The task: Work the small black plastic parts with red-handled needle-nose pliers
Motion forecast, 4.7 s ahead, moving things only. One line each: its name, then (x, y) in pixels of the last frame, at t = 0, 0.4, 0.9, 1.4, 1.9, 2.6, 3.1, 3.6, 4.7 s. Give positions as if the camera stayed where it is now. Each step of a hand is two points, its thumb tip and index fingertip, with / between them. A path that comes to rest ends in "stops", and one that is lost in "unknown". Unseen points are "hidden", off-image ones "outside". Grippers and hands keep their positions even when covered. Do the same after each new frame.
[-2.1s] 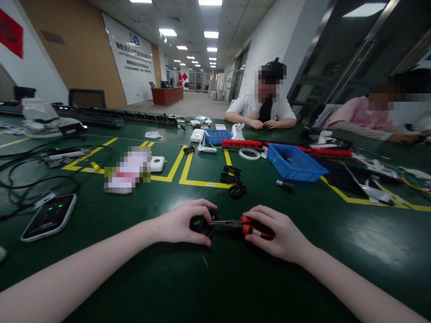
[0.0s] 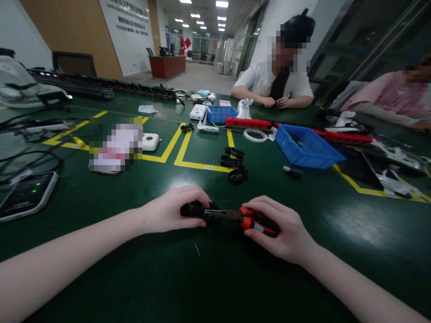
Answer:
left hand: (204, 222)/(208, 210) (204, 223)/(203, 217) (203, 222)/(201, 218) (203, 220)/(203, 217) (203, 219)/(204, 214) (202, 219)/(202, 215) (202, 220)/(204, 218) (202, 218)/(207, 217) (202, 218)/(205, 214)

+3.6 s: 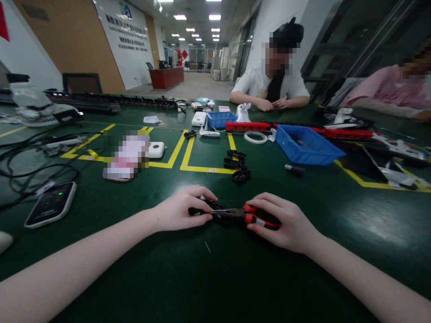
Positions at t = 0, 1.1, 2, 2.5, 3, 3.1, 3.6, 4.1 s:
red-handled needle-nose pliers: (246, 214) (247, 213) (248, 214) (252, 218) (253, 222) (254, 221) (251, 220) (262, 199)
small black plastic part: (207, 209) (210, 210) (205, 208) (212, 206) (214, 204) (218, 202) (221, 205) (224, 206)
left hand: (210, 218)/(215, 217) (210, 217)/(212, 214) (211, 218)/(215, 213) (213, 216)/(217, 213) (215, 211)/(215, 206) (216, 211)/(216, 207) (224, 215)/(219, 209) (223, 212)/(221, 209)
right hand: (250, 223)/(246, 205) (250, 222)/(245, 204) (251, 221)/(249, 199) (256, 226)/(249, 201) (260, 229)/(251, 205) (260, 227)/(254, 203) (257, 223)/(249, 202) (263, 205)/(263, 184)

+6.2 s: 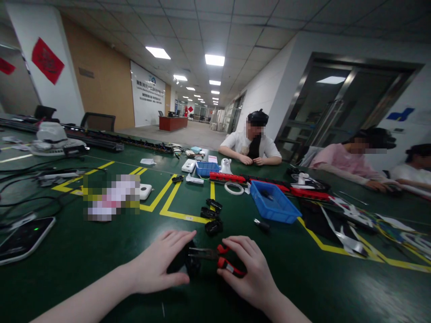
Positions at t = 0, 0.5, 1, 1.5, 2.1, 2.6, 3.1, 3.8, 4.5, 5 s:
small black plastic part: (189, 259) (187, 257) (188, 255) (186, 259) (186, 259) (185, 265) (185, 262) (183, 265) (187, 263) (187, 260)
left hand: (187, 276)/(198, 234) (190, 268)/(193, 226) (189, 268)/(195, 232) (191, 270)/(194, 232) (189, 267)/(190, 256) (185, 274)/(187, 263) (188, 269)/(196, 252) (183, 276)/(190, 263) (184, 276)/(197, 249) unknown

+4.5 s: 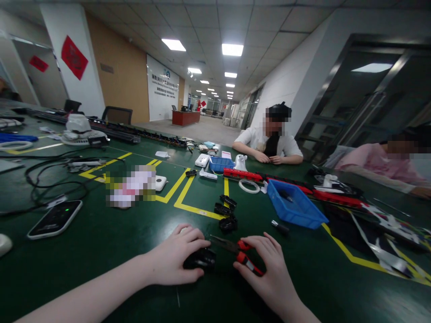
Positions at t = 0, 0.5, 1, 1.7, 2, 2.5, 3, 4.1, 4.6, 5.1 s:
red-handled needle-nose pliers: (240, 251) (237, 255) (239, 252) (239, 254) (240, 256) (236, 262) stops
right hand: (236, 259)/(241, 243) (233, 261)/(236, 246) (235, 257)/(237, 242) (237, 262)/(239, 243) (237, 264)/(239, 244) (235, 272)/(236, 248) stops

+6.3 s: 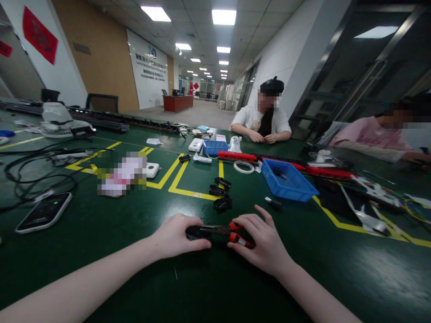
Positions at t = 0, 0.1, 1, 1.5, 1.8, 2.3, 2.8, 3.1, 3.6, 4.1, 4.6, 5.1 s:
small black plastic part: (198, 233) (198, 233) (199, 237) (199, 237) (199, 238) (199, 239) (198, 244) stops
left hand: (210, 244)/(201, 237) (211, 246)/(201, 238) (210, 250)/(204, 238) (211, 250)/(202, 241) (211, 252)/(203, 240) (211, 257)/(203, 243) (212, 261)/(198, 248) (211, 261)/(198, 247) (211, 257)/(199, 244) (211, 260)/(207, 240) (211, 261)/(207, 240) (213, 257)/(203, 243)
right hand: (230, 241)/(232, 223) (231, 240)/(233, 222) (229, 244)/(231, 224) (228, 244)/(231, 224) (230, 245)/(231, 225) (236, 244)/(231, 230) (237, 246)/(231, 232) (238, 247)/(231, 233) (232, 251)/(232, 233) (233, 248)/(232, 233) (233, 249)/(230, 233) (233, 247)/(229, 227)

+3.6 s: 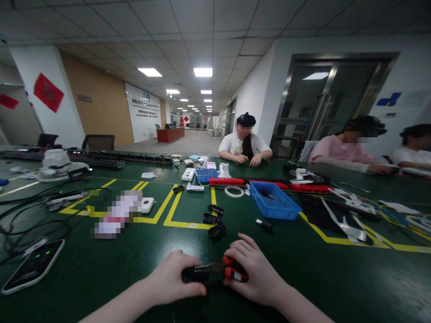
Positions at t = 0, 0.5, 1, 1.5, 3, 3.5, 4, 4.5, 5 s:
left hand: (206, 293)/(194, 280) (206, 296)/(202, 274) (206, 297)/(201, 274) (208, 292)/(198, 278) (208, 296)/(198, 279) (208, 295)/(197, 281) (207, 294)/(199, 278) stops

